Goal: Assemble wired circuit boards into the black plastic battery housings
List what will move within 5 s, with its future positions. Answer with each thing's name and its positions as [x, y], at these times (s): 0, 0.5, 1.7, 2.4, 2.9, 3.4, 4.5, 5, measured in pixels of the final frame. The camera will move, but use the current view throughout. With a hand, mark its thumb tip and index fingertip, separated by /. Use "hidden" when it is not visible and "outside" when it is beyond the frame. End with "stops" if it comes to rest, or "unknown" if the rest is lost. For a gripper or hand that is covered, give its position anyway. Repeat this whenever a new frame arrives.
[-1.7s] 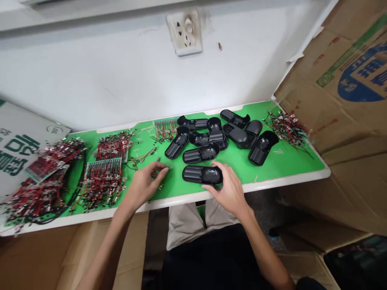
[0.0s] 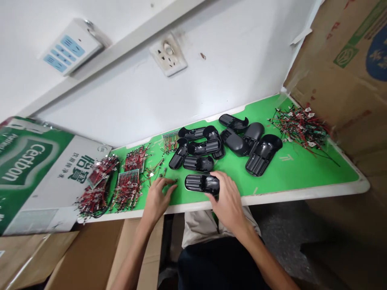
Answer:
small wired circuit board: [171, 184] [194, 189] [202, 184] hidden hidden hidden hidden hidden
left hand: [176, 185]/[174, 185] [188, 194]/[191, 191] [198, 190]/[205, 190] [201, 186]/[203, 189] [200, 187]/[202, 175] [201, 188]/[200, 179] [141, 191]/[144, 187] [166, 174]/[164, 174]

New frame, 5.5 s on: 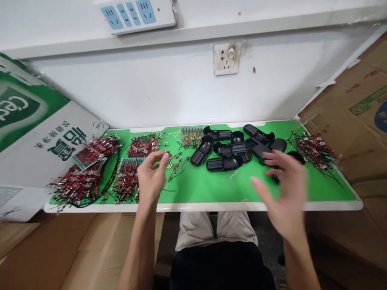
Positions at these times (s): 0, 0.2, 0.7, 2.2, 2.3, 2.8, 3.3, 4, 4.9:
black plastic battery housing: [224, 164] [224, 164] [226, 170] [224, 172] [223, 171] [226, 171] [226, 171] [226, 172] [244, 178]
small wired circuit board: [166, 159] [158, 159] [187, 172] [209, 173] [221, 176] hidden hidden hidden hidden
left hand: [169, 155]/[167, 154] [157, 152]/[157, 153] [186, 166]/[183, 169] [207, 174]/[211, 172] [215, 178]/[222, 175] [222, 175]/[228, 174] [222, 176]/[228, 175] [225, 175]/[228, 165] [241, 182]/[247, 164]
right hand: [245, 176]/[257, 153] [227, 171]/[239, 148] [226, 176]/[234, 163] [226, 178]/[232, 162] [227, 177]/[231, 164] [229, 175]/[231, 164] [230, 176]/[230, 165] [229, 175]/[230, 165] [247, 186]/[254, 175]

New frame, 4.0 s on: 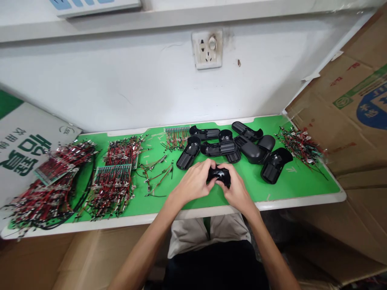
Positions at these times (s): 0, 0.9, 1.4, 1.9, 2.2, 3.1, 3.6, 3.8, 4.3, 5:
black plastic battery housing: [215, 176] [232, 184] hidden hidden hidden hidden hidden hidden hidden hidden
black plastic battery housing: [189, 153] [189, 153] [189, 153] [189, 153] [189, 154] [190, 168] [197, 173] stops
small wired circuit board: hidden hidden [168, 168] [154, 166] [151, 169] [187, 181] hidden hidden hidden hidden
left hand: [213, 179]/[217, 169] [230, 187]/[235, 168] [170, 170]/[169, 172] [155, 172]/[148, 168] [151, 178]/[149, 172] [186, 181]/[191, 179] [196, 179]/[202, 177] [196, 179]/[202, 177] [197, 177]/[200, 164] [197, 177]/[201, 167]
right hand: [217, 180]/[218, 169] [237, 191]/[243, 178] unknown

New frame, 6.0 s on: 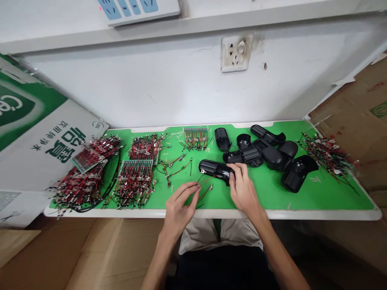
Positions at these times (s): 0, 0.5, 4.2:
left hand: [197, 192]/[202, 190] [216, 181]/[217, 164] [208, 190]/[215, 187]
right hand: [232, 175]/[227, 165] [233, 177]/[225, 165] [283, 189]/[288, 173]

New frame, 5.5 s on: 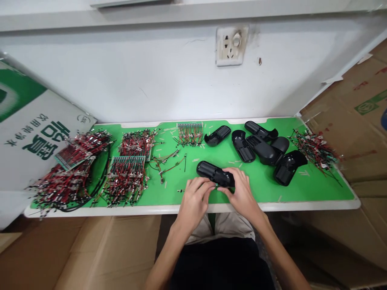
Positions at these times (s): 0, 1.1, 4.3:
black plastic battery housing: [215, 174] [216, 177] [297, 172]
small wired circuit board: [214, 187] hidden [252, 177]
left hand: [211, 189]/[216, 187] [214, 182]/[217, 171] [195, 163]/[194, 156]
right hand: [217, 187]/[223, 173] [221, 183]/[220, 172] [293, 178]/[308, 195]

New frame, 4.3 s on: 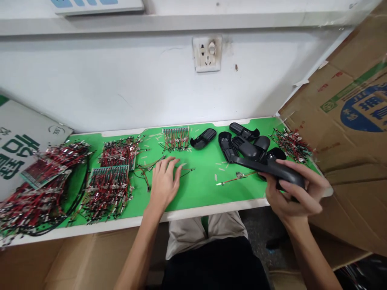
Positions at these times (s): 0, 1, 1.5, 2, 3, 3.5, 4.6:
black plastic battery housing: [203, 139] [203, 139] [203, 139] [203, 139] [201, 174] [204, 177] [204, 177]
small wired circuit board: hidden [167, 167] [167, 163] [185, 174] [200, 184] hidden hidden
left hand: [181, 169]/[181, 162] [167, 161]/[162, 165] [174, 161]/[170, 160] [190, 174]/[190, 174] [194, 184]/[198, 183] [201, 183]/[206, 182] [202, 181]/[203, 171]

